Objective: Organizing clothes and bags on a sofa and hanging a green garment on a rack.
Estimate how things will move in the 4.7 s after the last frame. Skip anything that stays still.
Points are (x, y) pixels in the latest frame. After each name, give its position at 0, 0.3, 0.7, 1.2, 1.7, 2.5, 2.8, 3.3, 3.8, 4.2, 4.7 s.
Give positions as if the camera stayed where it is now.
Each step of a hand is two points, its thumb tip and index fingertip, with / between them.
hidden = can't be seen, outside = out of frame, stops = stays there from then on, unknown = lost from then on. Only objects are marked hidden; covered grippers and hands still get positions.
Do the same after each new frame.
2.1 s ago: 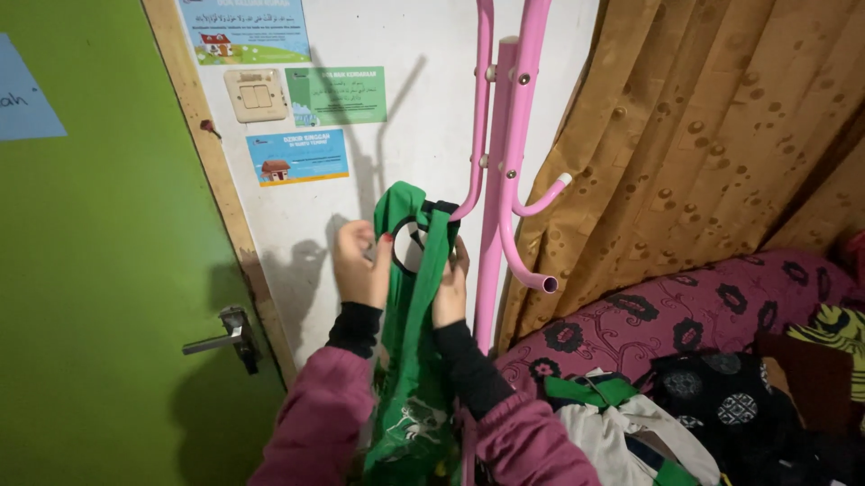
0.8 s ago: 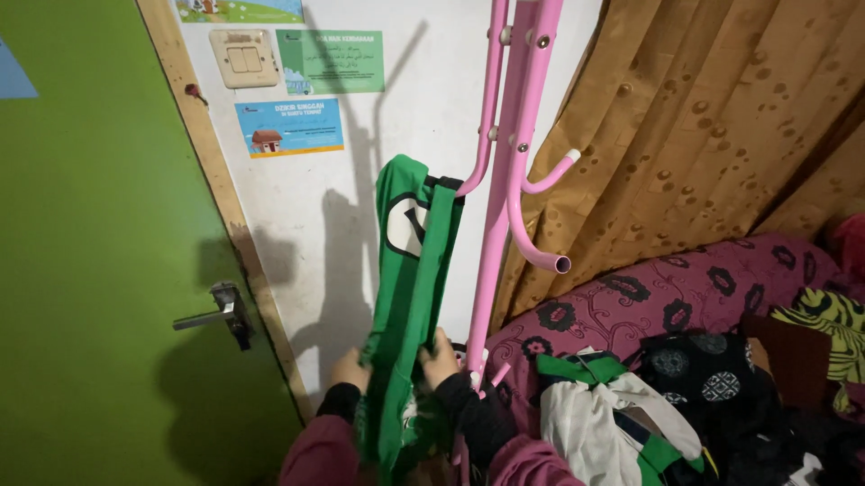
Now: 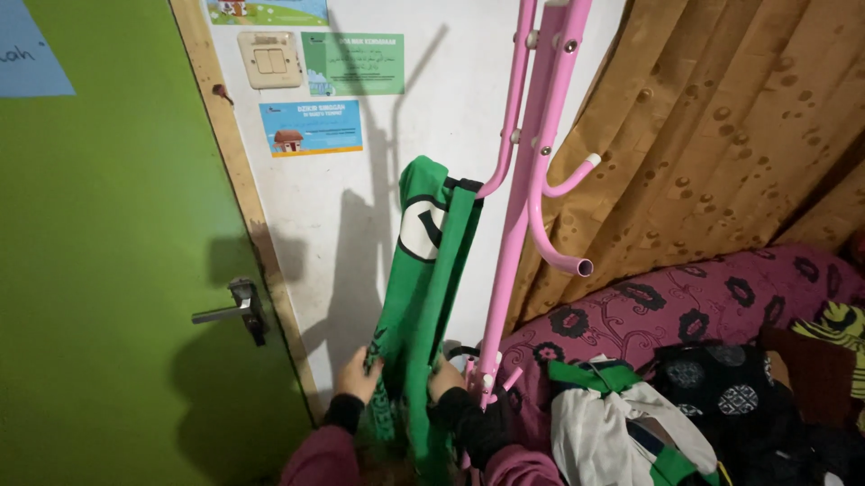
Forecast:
green printed T-shirt: (416, 313) (420, 311) (415, 318) (423, 317) (452, 308) (434, 310) (429, 306) (417, 316) (426, 327) (421, 336) (426, 325)
left hand: (384, 355)/(365, 339) (422, 417)/(400, 378) (353, 365)/(341, 369) (334, 302)/(353, 305) (419, 374)/(410, 386) (411, 290)/(394, 256) (411, 282)/(379, 254) (439, 289)/(412, 266) (437, 270)/(418, 262) (445, 221)/(421, 199) (441, 208)/(439, 208)
right hand: (429, 370)/(430, 358) (414, 374)/(414, 365) (422, 368)/(419, 354) (428, 350)/(425, 353) (461, 350)/(474, 344) (501, 343)/(521, 310) (548, 278)/(557, 266) (436, 282)/(431, 273) (460, 259)/(458, 254) (463, 217)/(462, 204) (473, 208)/(472, 209)

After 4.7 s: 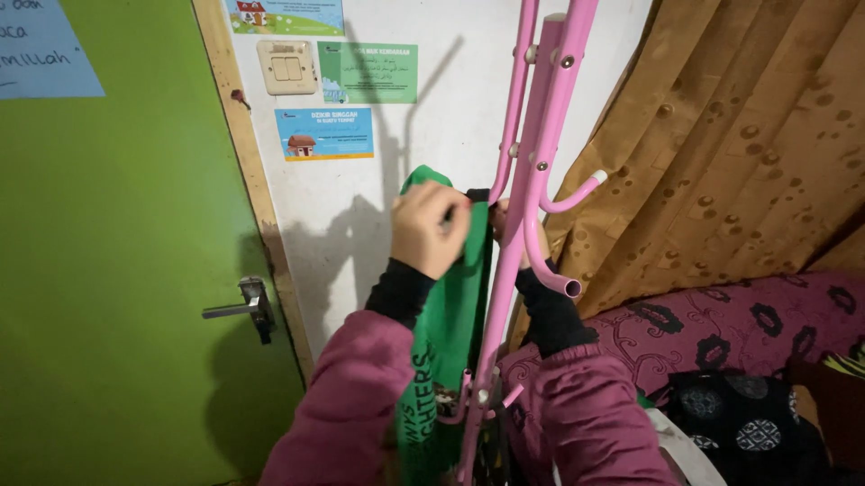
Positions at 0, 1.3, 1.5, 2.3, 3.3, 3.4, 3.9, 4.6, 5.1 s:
green printed T-shirt: (443, 324) (449, 314) (451, 316) (442, 310) (427, 307) (427, 306) (441, 310) (442, 312) (431, 307)
left hand: (465, 207)/(463, 207) (481, 221)/(453, 209) (466, 212)/(451, 205) (463, 196)/(453, 183) (390, 195)/(389, 189) (385, 187)/(385, 179) (436, 205)/(429, 190) (422, 233)/(411, 208) (393, 269)/(385, 266)
right hand: (493, 213)/(493, 213) (503, 212)/(503, 209) (500, 206)/(501, 210) (490, 201)/(489, 194) (480, 227)/(481, 227) (488, 221)/(493, 223) (486, 234)/(484, 232) (477, 250)/(481, 245) (475, 278)/(474, 272)

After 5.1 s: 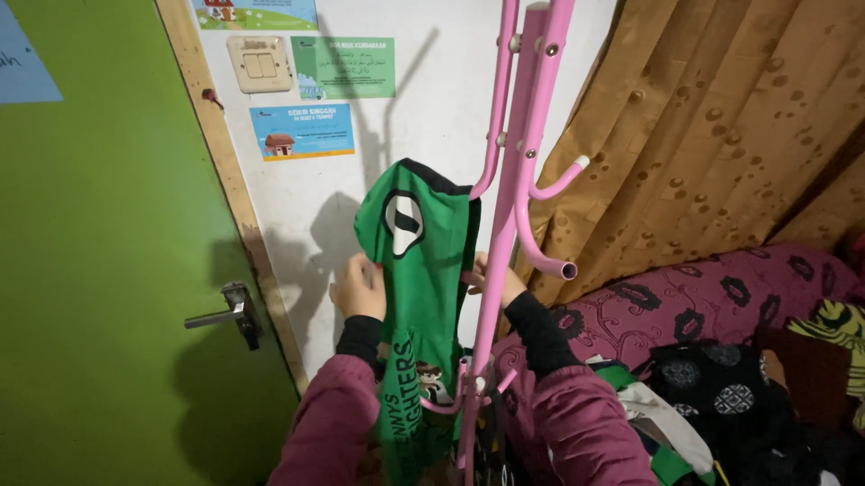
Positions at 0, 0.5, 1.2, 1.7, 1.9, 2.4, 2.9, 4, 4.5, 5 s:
green printed T-shirt: (422, 308) (424, 283) (396, 410) stops
left hand: (380, 270)/(372, 267) (464, 302)/(442, 297) (513, 356)/(497, 359) (642, 438)/(641, 416) (654, 463)/(651, 444) outside/(629, 476) outside/(604, 476) outside/(645, 456) (657, 471)/(643, 436) (653, 454)/(642, 422)
right hand: (464, 274)/(463, 268) (476, 288)/(479, 292) (552, 328)/(541, 320) (641, 411)/(624, 403) (655, 450)/(638, 442) outside outside (702, 483)/(692, 476) (677, 460)/(670, 437) (670, 440)/(659, 421)

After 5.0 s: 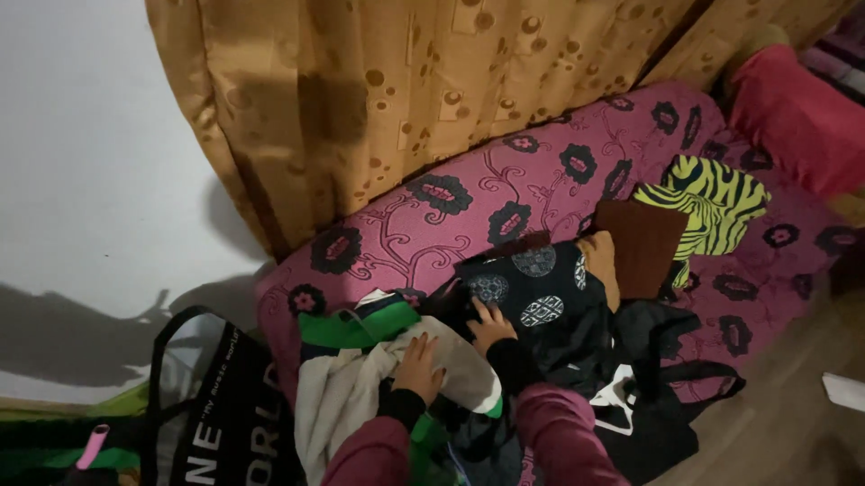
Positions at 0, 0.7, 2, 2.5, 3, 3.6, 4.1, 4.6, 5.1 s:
black bag with white circle patterns: (524, 294) (525, 291) (490, 311) (513, 362) (508, 442) (540, 456) (567, 477) outside outside
left hand: (442, 369)/(436, 336) (444, 351)/(439, 316) (471, 327)/(440, 277) (466, 314)/(452, 309) (486, 297)/(484, 293) (528, 308)/(505, 284) (501, 377)/(473, 335) (447, 392)/(432, 379) (343, 435)/(341, 417)
right hand: (473, 343)/(467, 323) (452, 323)/(456, 323) (508, 296)/(515, 264) (541, 308)/(548, 271) (539, 315)/(539, 289) (541, 273)/(540, 263) (556, 265)/(555, 259) (517, 257)/(517, 255) (367, 280)/(362, 276)

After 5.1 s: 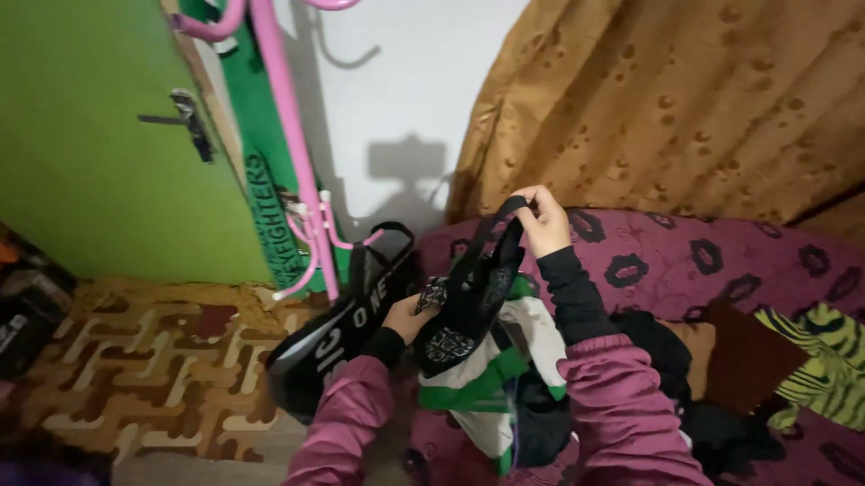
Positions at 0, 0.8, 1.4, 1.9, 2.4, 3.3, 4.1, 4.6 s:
black bag with white circle patterns: (459, 321) (396, 312) (400, 278) (394, 283) (386, 291) (379, 295) (374, 289) (374, 289)
left hand: (437, 307)/(439, 301) (398, 324)/(397, 319) (415, 265)/(412, 246) (393, 255)/(390, 252) (378, 271)/(373, 270) (375, 324)/(372, 319) (390, 323)/(376, 287) (455, 351)/(455, 310)
right hand: (516, 202)/(514, 200) (442, 226)/(435, 215) (426, 240)/(416, 225) (412, 240)/(415, 224) (412, 256)/(413, 243) (394, 324)/(391, 308) (430, 332)/(445, 300) (494, 369)/(515, 343)

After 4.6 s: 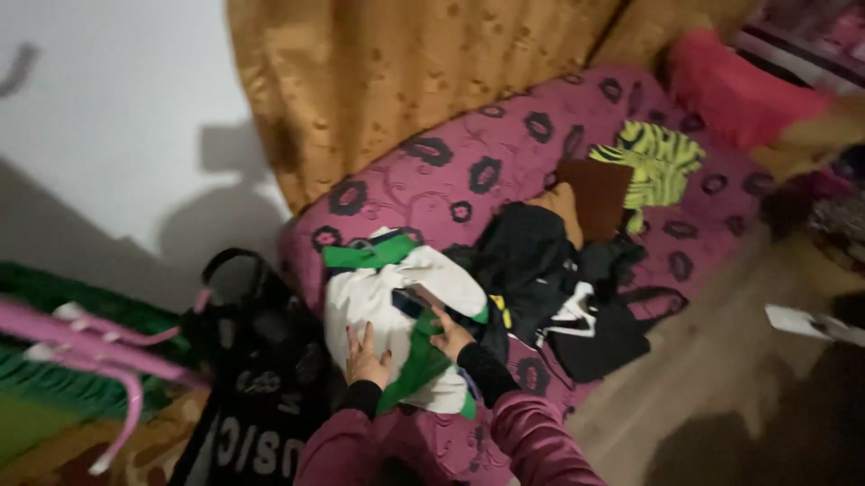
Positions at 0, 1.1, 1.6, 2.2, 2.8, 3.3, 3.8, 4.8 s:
plain black bag with strap: (527, 259) (527, 259) (527, 259) (527, 259) (510, 270) (548, 271) (563, 281) (500, 309)
left hand: (387, 351)/(363, 314) (475, 337)/(457, 299) (475, 331)/(457, 295) (474, 330)/(455, 297) (483, 307)/(461, 281) (521, 278)/(508, 267) (485, 238)/(467, 214) (490, 233)/(446, 218)
right hand: (431, 339)/(435, 303) (505, 340)/(508, 316) (513, 324)/(507, 311) (513, 319)/(511, 317) (528, 273)/(526, 261) (559, 242)/(559, 228) (590, 221)/(589, 215) (492, 286)/(491, 271)

